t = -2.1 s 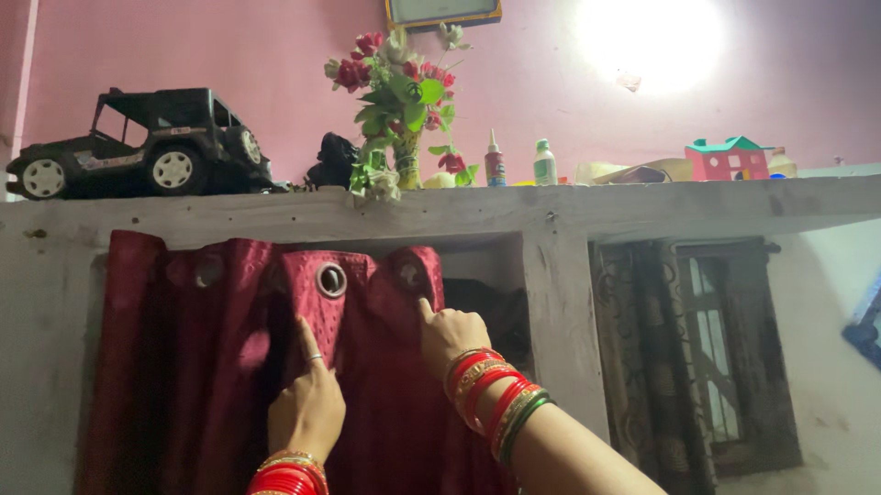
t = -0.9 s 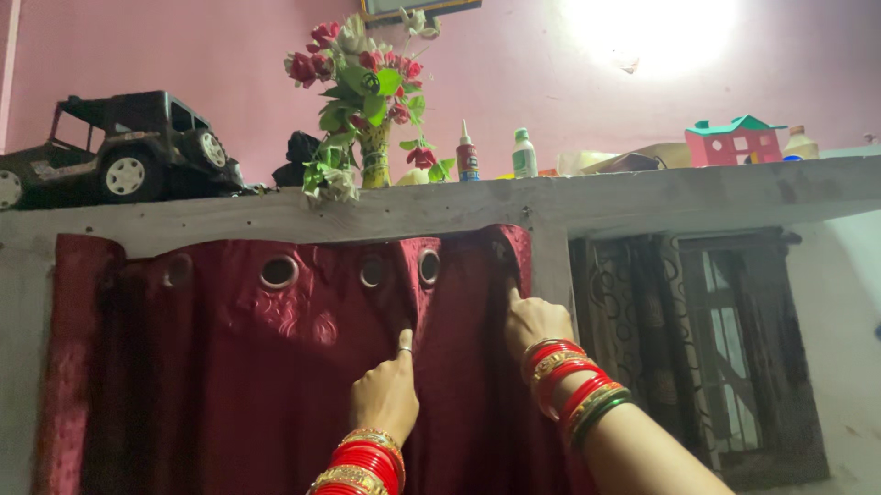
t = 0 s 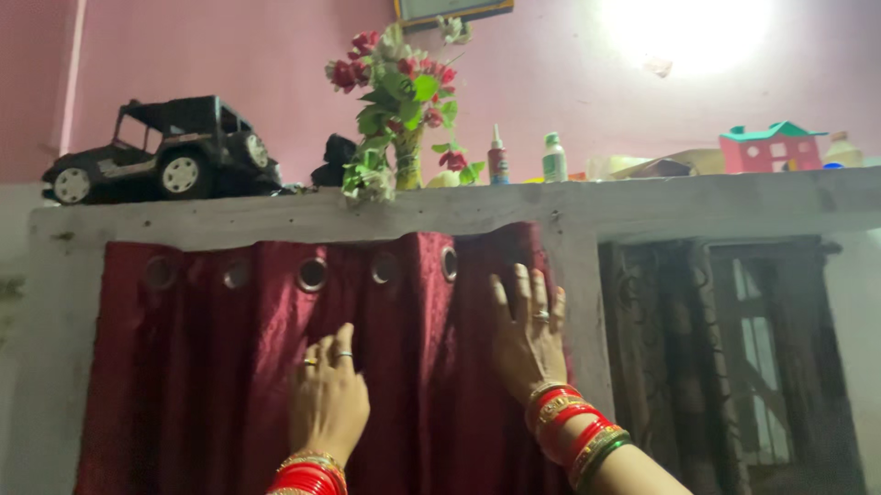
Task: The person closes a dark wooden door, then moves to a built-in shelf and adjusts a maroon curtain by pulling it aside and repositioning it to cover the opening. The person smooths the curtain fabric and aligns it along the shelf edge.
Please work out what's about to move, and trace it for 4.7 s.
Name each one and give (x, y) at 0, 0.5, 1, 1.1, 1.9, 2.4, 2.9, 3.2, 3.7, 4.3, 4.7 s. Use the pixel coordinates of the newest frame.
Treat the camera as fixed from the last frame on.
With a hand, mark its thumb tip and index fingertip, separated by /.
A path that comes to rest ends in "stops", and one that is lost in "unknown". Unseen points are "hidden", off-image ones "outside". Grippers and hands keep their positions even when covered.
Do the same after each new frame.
maroon eyelet curtain: (324, 364) (336, 375) (341, 373) (331, 370) (370, 376) (353, 379) (363, 394) (349, 421) (358, 441) outside outside
left hand: (356, 368)/(344, 324) (264, 399)/(214, 342) (288, 397)/(292, 359) (325, 405)/(328, 357) (241, 370)/(183, 334) (220, 363)/(178, 336) (251, 393)/(228, 387) (245, 403)/(235, 380) (243, 408)/(198, 392) (230, 494)/outside outside
right hand: (502, 323)/(498, 273) (354, 369)/(332, 323) (355, 367)/(327, 320) (365, 369)/(330, 320) (434, 356)/(431, 333) (306, 384)/(289, 353) (223, 432)/(200, 390) (230, 445)/(212, 395) (238, 473)/(220, 434) outside outside

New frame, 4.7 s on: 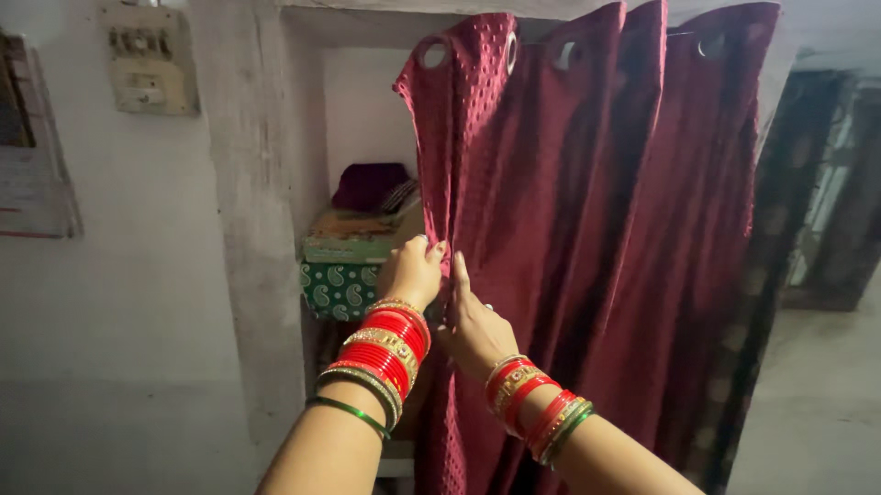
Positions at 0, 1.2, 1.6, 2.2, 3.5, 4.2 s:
maroon eyelet curtain: (578, 254) (436, 276) (458, 276) (463, 251) (346, 191) (356, 184)
left hand: (443, 242)/(430, 254) (375, 242)/(371, 245) (373, 246)/(370, 242) (333, 226)/(330, 225) (248, 152)/(244, 140) (266, 160)/(225, 84)
right hand: (433, 324)/(465, 254) (378, 316)/(388, 305) (377, 312)/(399, 290) (328, 270)/(360, 218) (268, 113)/(288, 77) (288, 108)/(327, 53)

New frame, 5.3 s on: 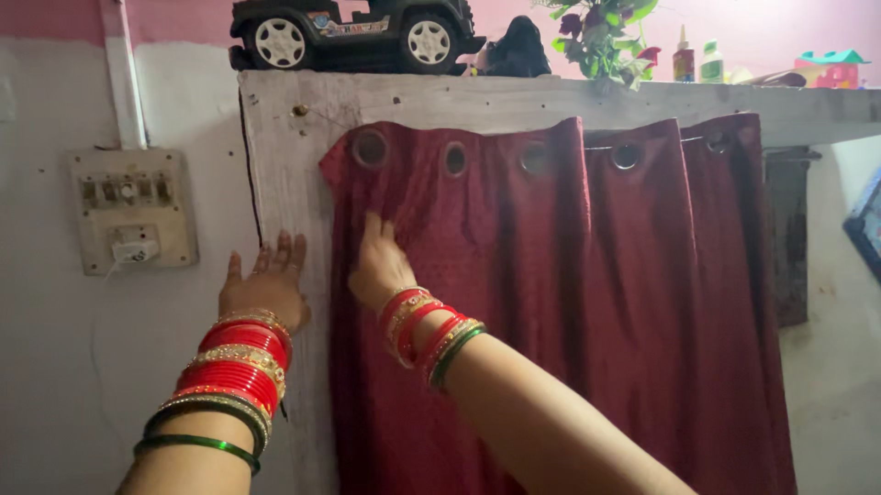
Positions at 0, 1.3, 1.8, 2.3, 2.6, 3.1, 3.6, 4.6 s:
maroon eyelet curtain: (557, 316) (494, 335) (470, 340) (532, 244) stops
left hand: (301, 300)/(300, 236) (507, 322)/(513, 275) (716, 324)/(721, 290) (823, 332)/(830, 287) (832, 322)/(841, 283) (801, 263)/(792, 256) (760, 268)/(759, 255) (824, 265)/(825, 245)
right hand: (364, 272)/(370, 216) (556, 305)/(545, 268) (734, 324)/(736, 315) (836, 319)/(832, 320) (858, 314)/(843, 315) (797, 286)/(805, 283) (777, 275)/(780, 275) (860, 266)/(851, 255)

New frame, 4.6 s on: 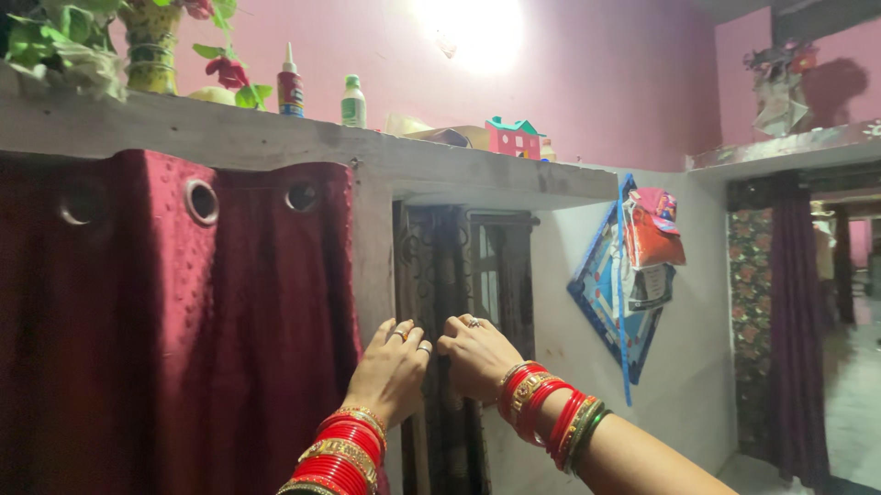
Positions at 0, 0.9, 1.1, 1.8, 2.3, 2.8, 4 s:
dark circle-patterned curtain: (438, 344) (438, 344) (438, 344) (438, 344) (434, 294) (431, 307) (412, 307)
left hand: (414, 371)/(423, 343) (479, 369)/(481, 351) (477, 366)/(480, 354) (445, 331)/(448, 311) (452, 319)/(453, 295) (449, 336)/(449, 306) (417, 325)/(418, 296)
right hand: (451, 373)/(448, 357) (522, 374)/(510, 367) (517, 376)/(512, 366) (487, 338)/(485, 330) (471, 318)/(476, 296) (459, 308)/(465, 299) (427, 303)/(422, 288)

